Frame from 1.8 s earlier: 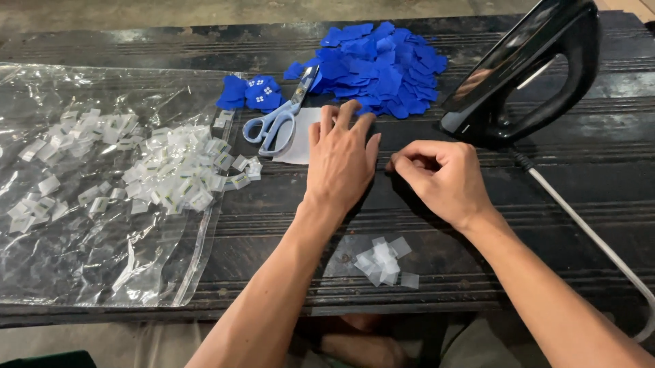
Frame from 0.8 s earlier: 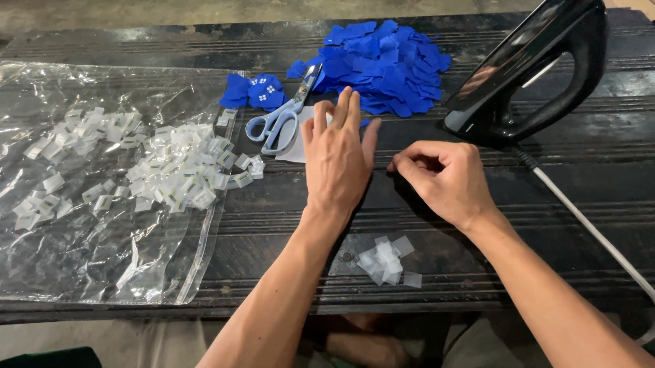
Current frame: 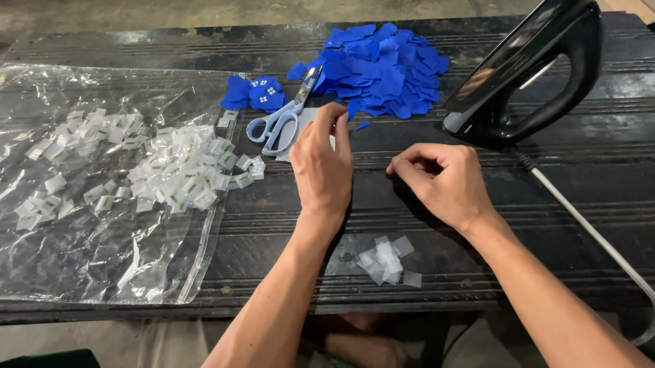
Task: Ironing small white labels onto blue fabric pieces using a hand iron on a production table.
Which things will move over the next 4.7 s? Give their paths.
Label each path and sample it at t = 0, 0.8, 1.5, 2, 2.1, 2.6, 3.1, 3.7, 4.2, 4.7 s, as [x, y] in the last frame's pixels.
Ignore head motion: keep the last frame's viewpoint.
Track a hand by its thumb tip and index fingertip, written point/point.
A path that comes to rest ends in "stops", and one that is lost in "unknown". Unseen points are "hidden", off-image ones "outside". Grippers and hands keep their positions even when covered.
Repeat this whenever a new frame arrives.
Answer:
blue fabric piece: [352, 108] [339, 101] [344, 102] [356, 107] [357, 107] [360, 107] [362, 108] [371, 110] stops
tiny blue fabric scrap: [361, 126] [361, 126] [372, 149] [379, 166] [382, 164] hidden hidden hidden [383, 254] [383, 273]
left hand: [344, 115]/[344, 114] [330, 109]/[328, 107] [335, 111]/[334, 109] [349, 113]/[349, 110] [349, 113]/[350, 111] [351, 115]/[352, 112] [354, 116]/[355, 114] [360, 117]/[361, 115] stops
right hand: [397, 163]/[392, 173] [366, 167]/[355, 135] [380, 163]/[375, 161] [377, 163]/[371, 157] [383, 163]/[375, 156] [380, 170]/[377, 163] [381, 161]/[377, 155] [381, 177]/[374, 172] [388, 257]/[382, 246] [387, 200]/[382, 192]

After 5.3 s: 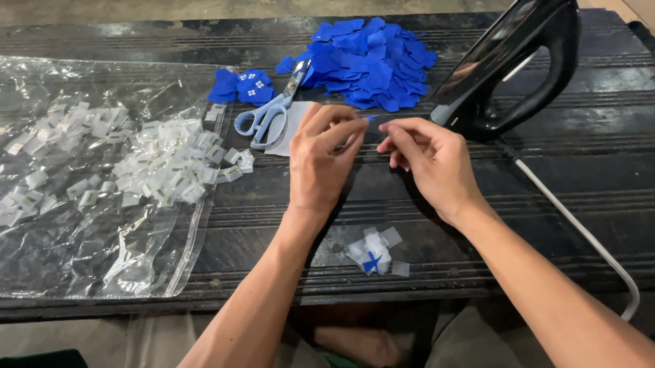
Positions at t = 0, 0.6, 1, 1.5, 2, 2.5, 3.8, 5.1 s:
blue fabric piece: [368, 120] [372, 153] [368, 171] [362, 176] stops
left hand: [363, 126]/[368, 126] [368, 168]/[374, 164] [326, 129]/[332, 134] [308, 127]/[319, 133] [291, 127]/[302, 129] [241, 156]/[202, 118] [314, 133]/[279, 96] [371, 161]/[351, 113]
right hand: [390, 127]/[377, 131] [377, 144]/[373, 141] [372, 159]/[370, 147] [372, 159]/[367, 153] [365, 177]/[368, 163] [385, 150]/[377, 153] [384, 151]/[378, 151] [374, 169]/[375, 146]

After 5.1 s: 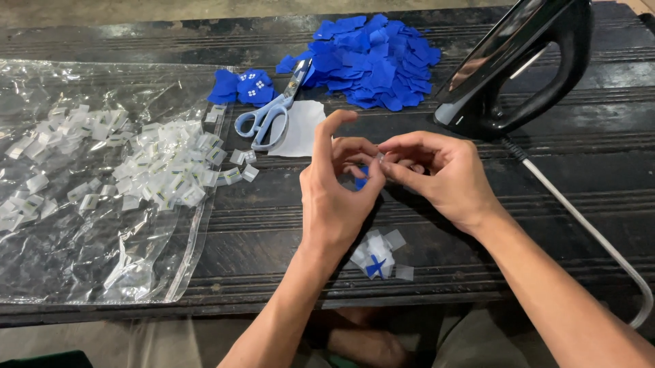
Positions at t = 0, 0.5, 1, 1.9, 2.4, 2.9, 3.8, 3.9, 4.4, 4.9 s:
small white label: [380, 156] [378, 160] [382, 151] [369, 171] stops
left hand: [374, 163]/[353, 114] [368, 163]/[343, 122] [342, 149]/[332, 130] [363, 186]/[356, 172] stops
right hand: [378, 170]/[378, 147] [377, 173]/[378, 155] [382, 161]/[383, 145] [371, 180]/[369, 162] [372, 181]/[368, 163] [371, 179]/[368, 159] [370, 179]/[366, 165] stops

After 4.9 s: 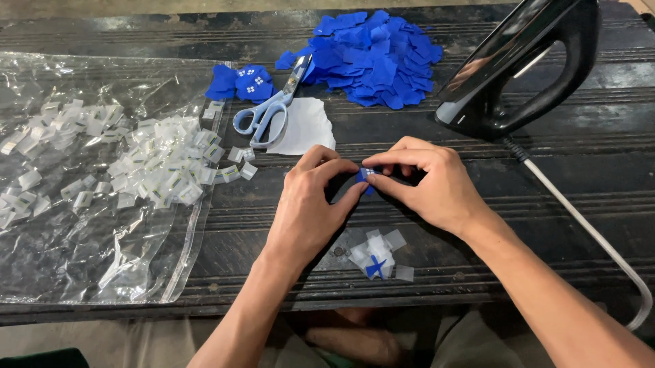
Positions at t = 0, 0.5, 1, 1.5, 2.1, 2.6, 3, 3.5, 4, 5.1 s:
white pressing sheet: [302, 127] [302, 127] [302, 127] [302, 127] [306, 129] [324, 122] [375, 153] [378, 178] [377, 182] [378, 184]
left hand: [363, 184]/[357, 170] [363, 185]/[356, 170] [363, 182]/[356, 169] [357, 170]/[350, 168] [326, 167]/[319, 183] [339, 167]/[342, 141] [377, 210]/[394, 188] [362, 182]/[348, 154] [372, 204]/[355, 172] [375, 199]/[357, 169]
right hand: [369, 181]/[365, 164] [370, 180]/[364, 163] [369, 178]/[365, 158] [384, 156]/[377, 154] [386, 155]/[378, 154] [390, 142]/[380, 159] [406, 133]/[395, 142] [388, 154]/[389, 151] [387, 158]/[388, 147] [536, 64]/[575, 78]

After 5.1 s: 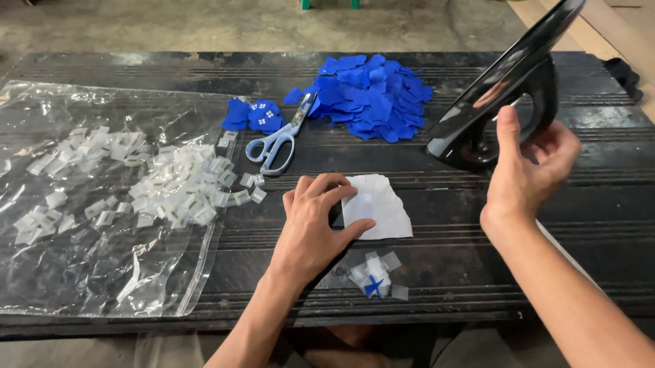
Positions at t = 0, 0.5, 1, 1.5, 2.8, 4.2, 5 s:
black clothes iron: [496, 98] [490, 101] [464, 169] [458, 184] [457, 180] [478, 102] [491, 100]
left hand: [373, 224]/[356, 196] [373, 225]/[357, 197] [373, 226]/[356, 199] [373, 226]/[356, 198] [372, 226]/[356, 198] [373, 226]/[360, 204] [382, 237]/[371, 210]
right hand: [509, 112]/[542, 124] [530, 88]/[522, 123] [435, 141]/[479, 150] [415, 171]/[457, 163] [417, 167]/[460, 167] [534, 57]/[522, 94] [569, 107]/[569, 126]

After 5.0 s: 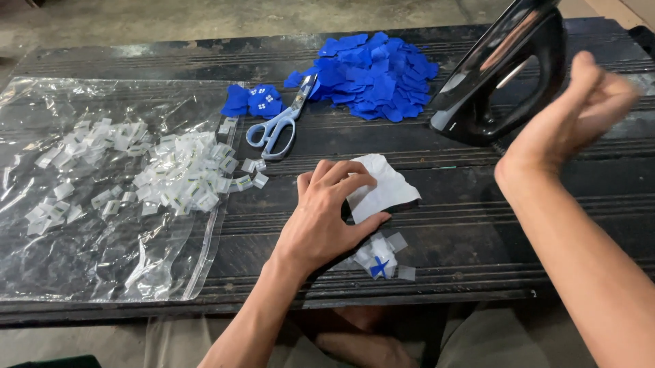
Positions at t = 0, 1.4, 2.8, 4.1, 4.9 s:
white pressing sheet: [382, 186] [368, 159] [361, 156] [315, 132] [315, 132]
left hand: [387, 217]/[375, 190] [358, 172]/[355, 166] [352, 168]/[349, 160] [311, 157]/[311, 152] [371, 185]/[363, 173]
right hand: [586, 68]/[586, 89] [378, 181]/[395, 187] [368, 182]/[384, 180] [369, 180]/[382, 180] [371, 180]/[371, 166]

